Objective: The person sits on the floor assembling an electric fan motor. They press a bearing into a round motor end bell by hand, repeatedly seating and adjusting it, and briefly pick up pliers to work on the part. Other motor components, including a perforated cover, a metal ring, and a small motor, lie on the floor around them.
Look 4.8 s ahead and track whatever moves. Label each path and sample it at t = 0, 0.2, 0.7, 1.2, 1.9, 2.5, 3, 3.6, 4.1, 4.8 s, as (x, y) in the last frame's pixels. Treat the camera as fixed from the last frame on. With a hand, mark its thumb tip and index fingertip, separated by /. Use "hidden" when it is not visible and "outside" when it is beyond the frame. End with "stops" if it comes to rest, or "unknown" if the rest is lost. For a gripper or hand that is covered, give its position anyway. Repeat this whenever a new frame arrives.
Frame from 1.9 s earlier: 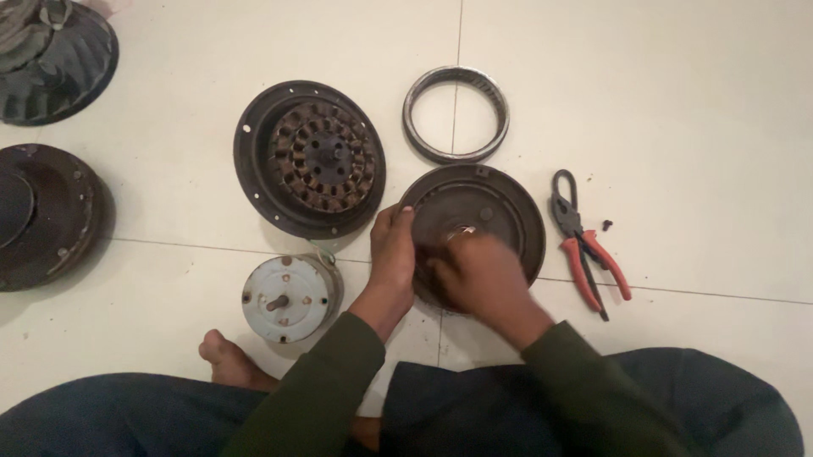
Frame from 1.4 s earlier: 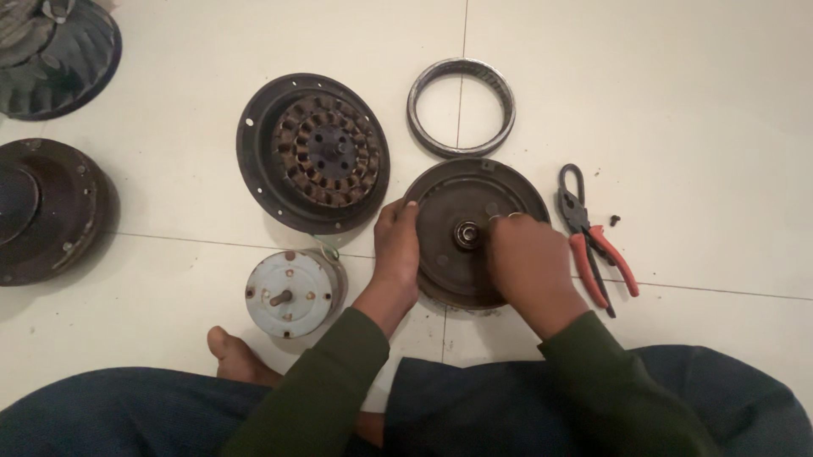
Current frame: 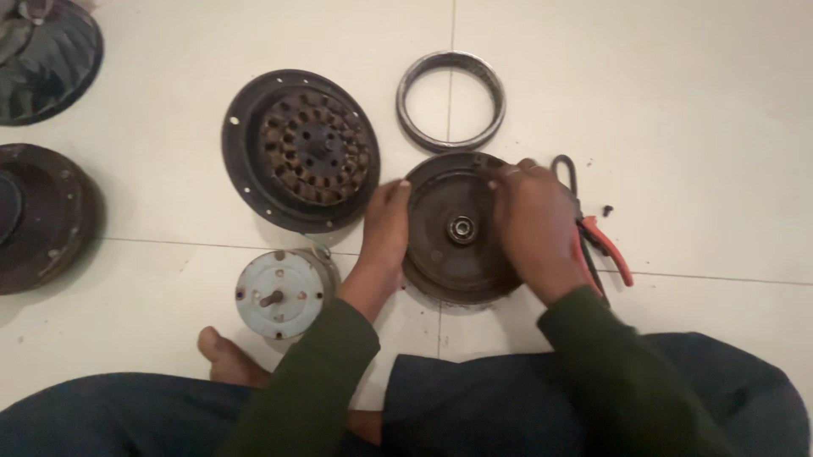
dark round motor end bell with central bearing: (467, 228) (469, 229) (467, 228) (468, 228) (468, 231) (466, 232) (466, 237) (468, 242) stops
left hand: (402, 184)/(406, 182) (421, 167)/(420, 157) (411, 161)/(425, 158) (398, 155)/(423, 160) (400, 156)/(421, 159) (400, 159)/(420, 161) (402, 161)/(422, 166) (413, 169)/(427, 174) stops
right hand: (501, 184)/(499, 180) (454, 196)/(447, 187) (482, 184)/(475, 172) (502, 203)/(490, 198) (452, 216)/(437, 209) (493, 232)/(483, 220) (484, 204)/(473, 194) (495, 223)/(491, 216) (464, 235)/(465, 233) (502, 208)/(499, 211)

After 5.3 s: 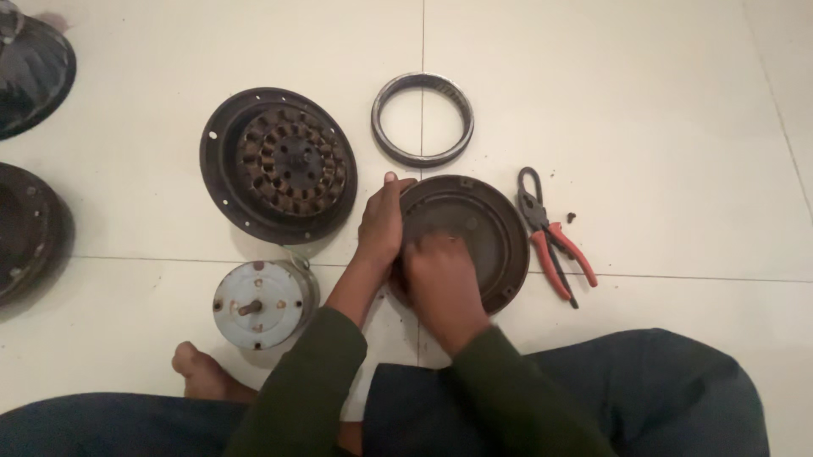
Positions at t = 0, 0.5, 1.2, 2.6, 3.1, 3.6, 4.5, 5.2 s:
dark round motor end bell with central bearing: (456, 248) (455, 245) (461, 244) (462, 242) (465, 244) (467, 243) (467, 228) (470, 236)
left hand: (388, 176)/(413, 185) (402, 193)/(410, 186) (402, 203)/(408, 184) (399, 201)/(411, 181) (401, 204)/(411, 184) (402, 203)/(411, 183) (400, 194)/(406, 173) (405, 201)/(414, 178)
right hand: (405, 271)/(413, 261) (476, 207)/(477, 201) (492, 217)/(490, 206) (420, 254)/(419, 250) (428, 233)/(428, 231) (433, 232)/(434, 230) (430, 209)/(433, 208) (429, 267)/(431, 264)

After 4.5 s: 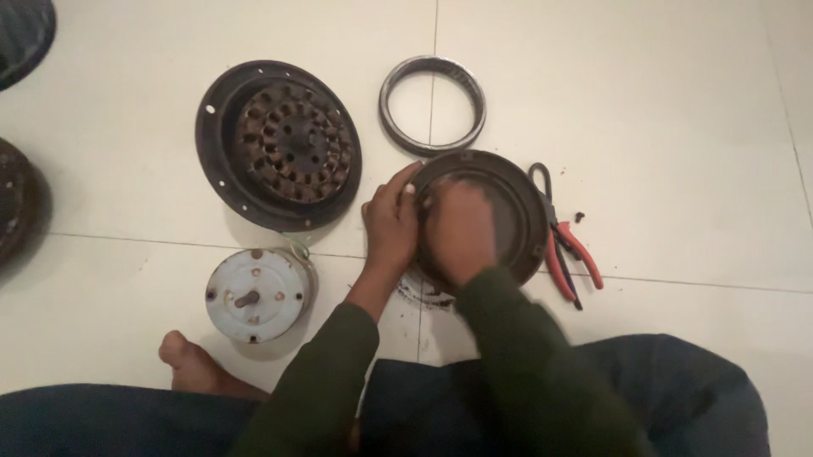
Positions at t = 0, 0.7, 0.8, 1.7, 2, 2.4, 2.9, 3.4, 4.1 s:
dark round motor end bell with central bearing: (476, 225) (480, 233) (476, 235) (478, 226) (474, 212) (475, 208) (476, 208) (477, 209) (470, 212)
left hand: (409, 186)/(416, 163) (413, 193)/(424, 170) (415, 194)/(425, 171) (407, 193)/(417, 167) (406, 193)/(410, 169) (407, 193)/(408, 169) (417, 204)/(413, 167) (443, 282)/(448, 260) (428, 229)/(422, 198)
right hand: (438, 203)/(442, 202) (436, 263)/(438, 261) (477, 284)/(472, 275) (434, 226)/(430, 226) (487, 240)/(485, 238) (495, 229)/(496, 233) (492, 225)/(498, 226) (478, 237)/(466, 229) (481, 232)/(485, 201)

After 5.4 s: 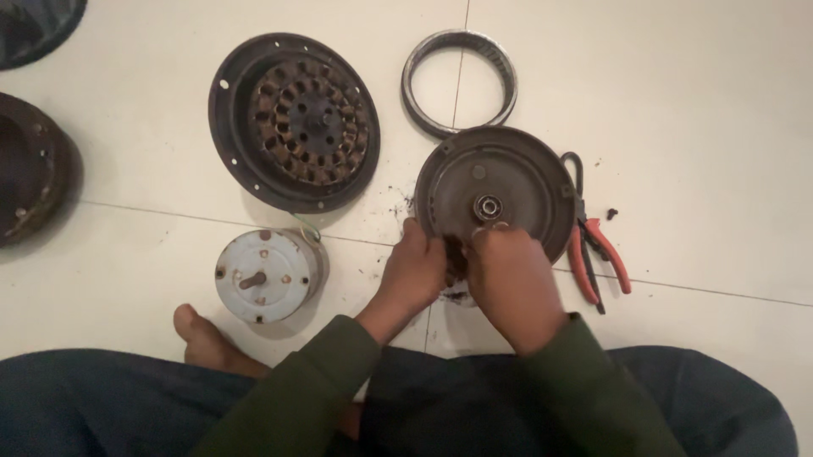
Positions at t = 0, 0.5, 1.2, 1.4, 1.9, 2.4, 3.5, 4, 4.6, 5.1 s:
dark round motor end bell with central bearing: (494, 203) (496, 202) (499, 201) (499, 206) (500, 209) (496, 220) (487, 230) (482, 233) (486, 233) (480, 235)
left hand: (435, 236)/(423, 230) (436, 242)/(428, 241) (427, 213)/(416, 217) (427, 203)/(408, 218) (429, 211)/(422, 239) (432, 236)/(405, 259) (419, 251)/(392, 252) (415, 207)/(401, 217) (413, 199)/(402, 213) (408, 209)/(393, 226)
right hand: (466, 246)/(465, 247) (462, 237)/(453, 226) (459, 227)/(462, 228) (462, 251)/(473, 258) (461, 243)/(455, 234) (451, 244)/(455, 243) (445, 249)/(444, 241) (442, 260)/(434, 249) (442, 262)/(439, 255) (435, 244)/(436, 239)

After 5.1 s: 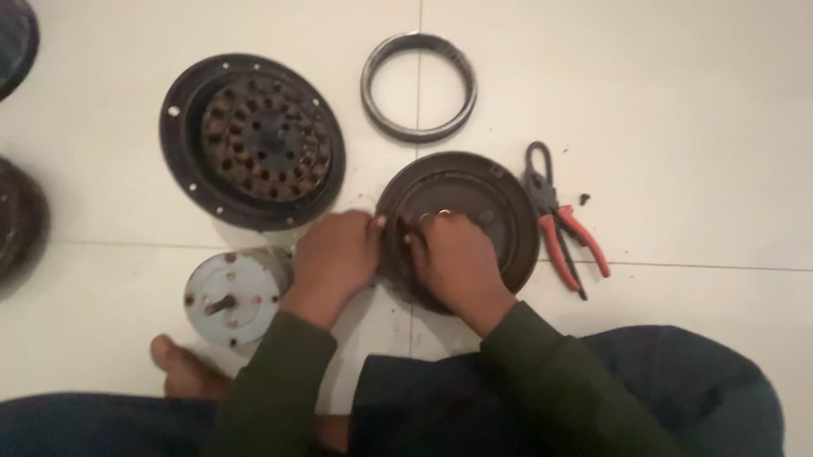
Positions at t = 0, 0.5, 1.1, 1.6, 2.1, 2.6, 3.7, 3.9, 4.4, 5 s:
left hand: (381, 214)/(369, 232) (399, 210)/(371, 165) (382, 214)/(368, 233) (379, 196)/(373, 207) (371, 216)/(361, 231) (378, 207)/(366, 227) (383, 213)/(373, 218) (388, 210)/(376, 220) (384, 209)/(379, 232) (391, 193)/(383, 208)
right hand: (409, 247)/(410, 242) (412, 257)/(411, 245) (406, 258)/(408, 242) (412, 257)/(398, 233) (409, 251)/(398, 230) (406, 254)/(405, 239) (423, 233)/(418, 229) (417, 236)/(418, 227) (423, 221)/(416, 206) (424, 232)/(418, 219)

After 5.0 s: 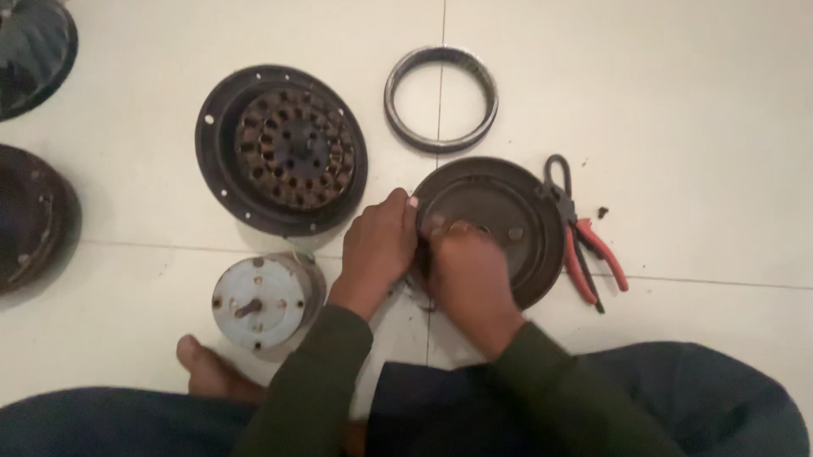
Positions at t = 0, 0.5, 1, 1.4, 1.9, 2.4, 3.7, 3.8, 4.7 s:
left hand: (414, 202)/(405, 216) (414, 227)/(400, 243) (408, 220)/(394, 237) (423, 238)/(404, 255) (416, 222)/(412, 234) (423, 214)/(410, 238) (426, 244)/(404, 265) (410, 204)/(395, 231) (427, 246)/(414, 250)
right hand: (445, 241)/(439, 228) (446, 236)/(440, 230) (445, 234)/(444, 226) (448, 228)/(446, 223) (457, 220)/(448, 206) (458, 226)/(446, 203) (445, 239)/(439, 233) (442, 244)/(437, 235) (443, 235)/(434, 220)

